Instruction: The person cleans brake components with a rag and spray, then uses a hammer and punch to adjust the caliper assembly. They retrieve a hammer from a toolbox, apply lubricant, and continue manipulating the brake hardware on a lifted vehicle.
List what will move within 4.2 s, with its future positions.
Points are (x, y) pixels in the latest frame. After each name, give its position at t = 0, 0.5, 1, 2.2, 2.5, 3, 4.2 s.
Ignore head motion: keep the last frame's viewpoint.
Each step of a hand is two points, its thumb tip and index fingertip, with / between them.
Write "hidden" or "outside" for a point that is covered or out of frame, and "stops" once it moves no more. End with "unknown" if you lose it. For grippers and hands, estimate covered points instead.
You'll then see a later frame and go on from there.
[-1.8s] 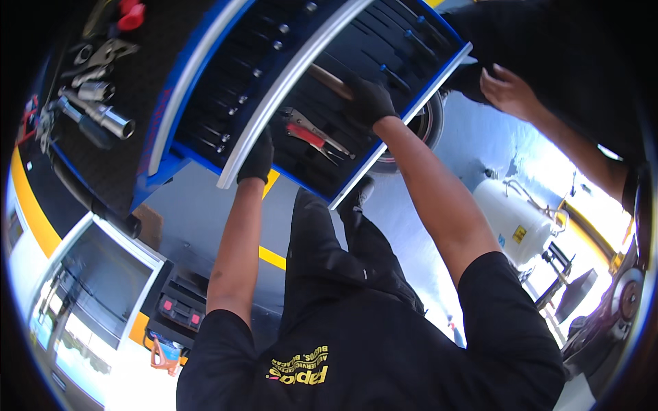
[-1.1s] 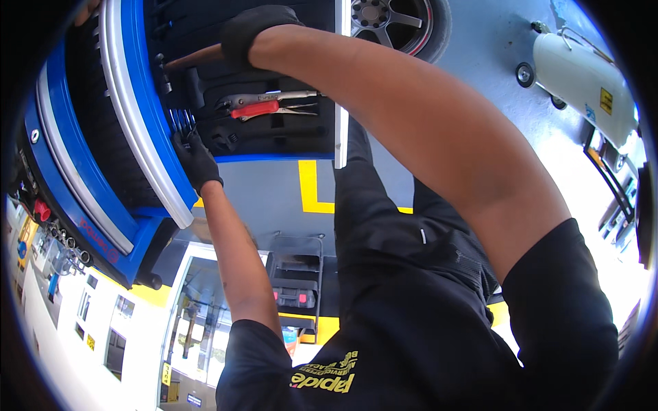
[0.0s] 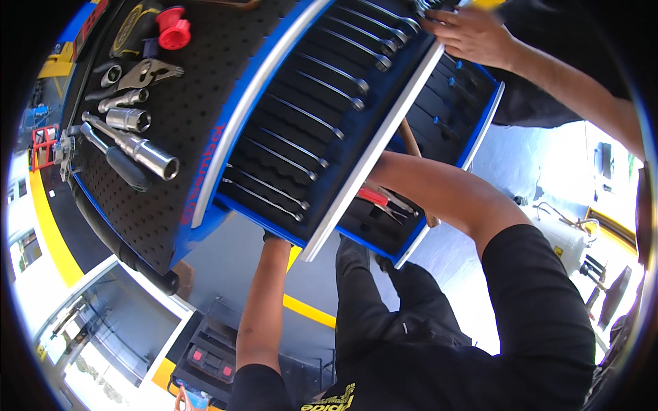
wooden-handled ball-peen hammer: (409, 142) (409, 142) (409, 142) (409, 142) (409, 142) (409, 142) (490, 200)
punch set in black holder: hidden hidden (329, 205) (336, 221) (336, 214) (294, 159) hidden
steel punch: hidden hidden hidden hidden (364, 196) (434, 165) hidden
blue tool drawer with screwdrivers and pliers: (427, 139) (427, 139) (427, 139) (427, 139) (427, 139) (427, 139) (399, 98)
left hand: (303, 188)/(290, 173) (308, 191)/(298, 177) (330, 222)/(324, 209) (334, 233)/(330, 224) (331, 229)/(326, 218) (287, 178)/(293, 152) (376, 228)/(373, 205)
right hand: (326, 159)/(318, 150) (332, 153)/(326, 145) (344, 179)/(335, 169) (358, 209)/(355, 200) (362, 173)/(356, 171) (425, 121)/(422, 129) (474, 234)/(478, 225)

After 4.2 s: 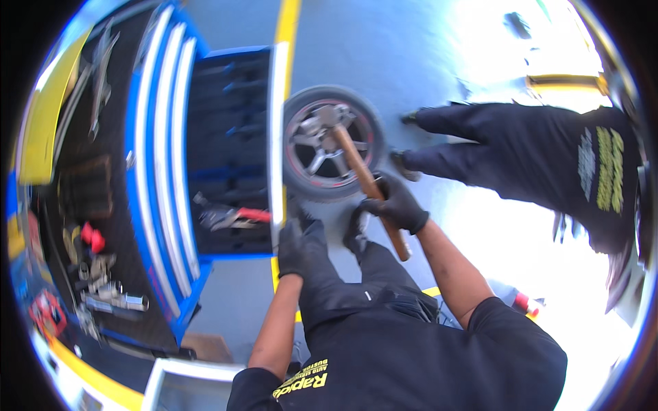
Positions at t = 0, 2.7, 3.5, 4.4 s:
wooden-handled ball-peen hammer: (360, 170) (576, 231) (615, 189) (619, 189)
steel punch: hidden (603, 191) (615, 185) hidden
left hand: (304, 235)/(291, 220) (602, 193)/(602, 189) (618, 187)/(617, 183) (634, 197)/(636, 194)
right hand: (364, 204)/(369, 191) (573, 231)/(572, 230) (610, 184)/(611, 182) (627, 193)/(626, 188)

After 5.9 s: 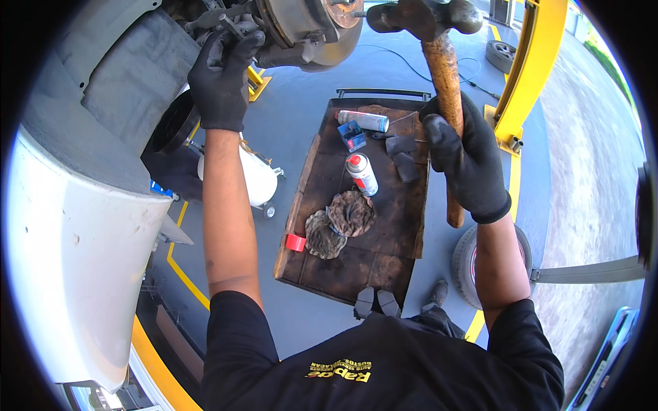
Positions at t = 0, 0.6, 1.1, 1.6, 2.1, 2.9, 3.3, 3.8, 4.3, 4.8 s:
wooden-handled ball-peen hammer: (446, 90) (356, 68) (412, 104) (422, 217) (403, 234) (403, 243) stops
steel punch: (232, 28) (264, 37) (272, 33) (254, 54) hidden hidden hidden hidden (263, 98) (273, 96)
left hand: (252, 42)/(245, 28) (281, 51)/(274, 31) (267, 51)/(261, 42) (247, 68)/(248, 59) (248, 63)/(246, 48) (249, 67)/(251, 59) (245, 68)/(245, 51) (235, 64)/(236, 52) (259, 68)/(263, 55) (276, 67)/(260, 53)
right hand: (429, 117)/(425, 109) (360, 103)/(375, 79) (394, 141)/(394, 124) (428, 237)/(427, 223) (410, 251)/(414, 243) (293, 108)/(290, 99) (248, 67)/(244, 59) (243, 52)/(232, 34) (255, 71)/(247, 64) (267, 77)/(258, 71)

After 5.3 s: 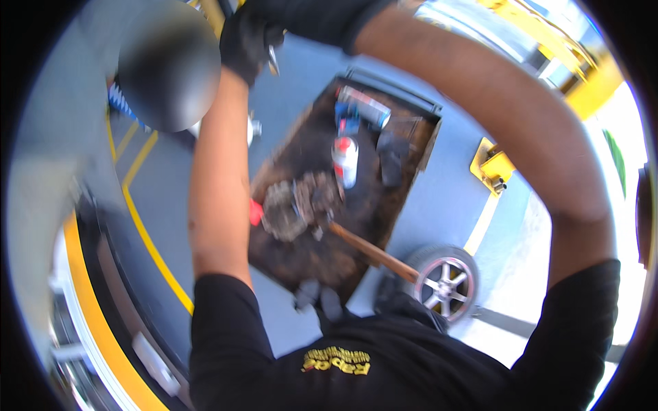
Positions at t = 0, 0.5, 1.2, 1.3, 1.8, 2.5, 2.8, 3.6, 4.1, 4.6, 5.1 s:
steel punch: (271, 59) (357, 286) (340, 267) stops
metal caliper slide pin: hidden hidden hidden hidden (273, 9) (273, 11) (274, 13) (239, 121) (280, 256) (288, 265) (299, 257)
left hand: (271, 24)/(277, 12) (343, 259)/(336, 255) (272, 1)/outside outside outside/(278, 3) outside/(281, 0) outside/(277, 1) (219, 119)/(224, 121) (277, 267)/(278, 263) (286, 274)/(281, 273) (295, 269)/(283, 264)
right hand: outside outside (346, 21)/(290, 0) (351, 25)/(302, 8) (446, 119)/(429, 99) (490, 162)/(484, 155) (447, 174)/(439, 168) (356, 194)/(347, 188) (317, 204)/(313, 198) (334, 210)/(329, 199) (321, 191)/(312, 183)

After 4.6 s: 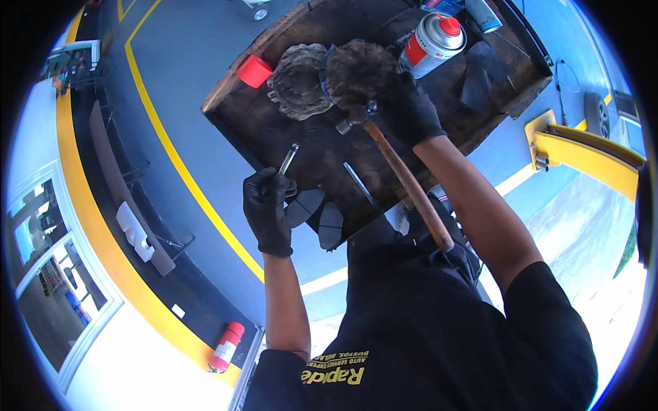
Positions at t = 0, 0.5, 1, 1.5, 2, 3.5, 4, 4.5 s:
metal caliper slide pin: (288, 161) (306, 163) (321, 160) (342, 157) hidden hidden (416, 208) (434, 197)
dirty brown rag: (359, 74) (353, 70) (346, 179) (398, 120) (409, 142) (405, 232) (443, 218) (460, 162)
left hand: (281, 176)/(275, 170) (295, 180)/(279, 168) (337, 176)/(338, 159) (339, 173)/(323, 153) (417, 193)/(404, 170) (391, 264)/(404, 246) (408, 235)/(425, 228) (477, 175)/(470, 181)
right hand: (377, 99)/(376, 82) (376, 70)/(366, 54) (366, 187)/(354, 147) (418, 139)/(400, 109) (431, 146)/(413, 128) (434, 263)/(421, 241) (428, 219)/(417, 216) (494, 181)/(489, 160)

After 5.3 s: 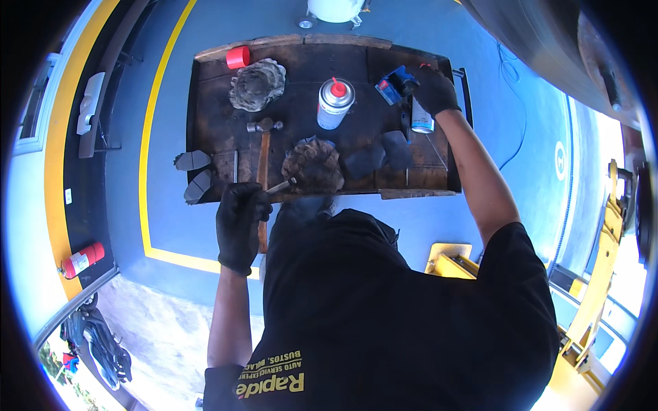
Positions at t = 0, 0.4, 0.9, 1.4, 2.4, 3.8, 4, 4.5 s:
metal caliper slide pin: (279, 187) (276, 187) (282, 186) (290, 196) (339, 165) (310, 189) (322, 185) (338, 198)
thin applicator with blue grease: hidden (409, 83) (405, 80) (399, 87) (383, 138) (357, 182) (358, 183) (375, 184)
left hand: (259, 199)/(259, 191) (256, 198)/(255, 188) (262, 198)/(263, 186) (271, 208)/(272, 195) (300, 179)/(307, 161) (262, 194)/(275, 182) (276, 202)/(277, 181) (300, 225)/(300, 211)
right hand: (411, 77)/(410, 71) (410, 79)/(409, 73) (417, 72)/(416, 72) (405, 83)/(400, 80) (416, 137)/(413, 125) (402, 188)/(392, 176) (401, 186)/(393, 177) (400, 185)/(390, 169)

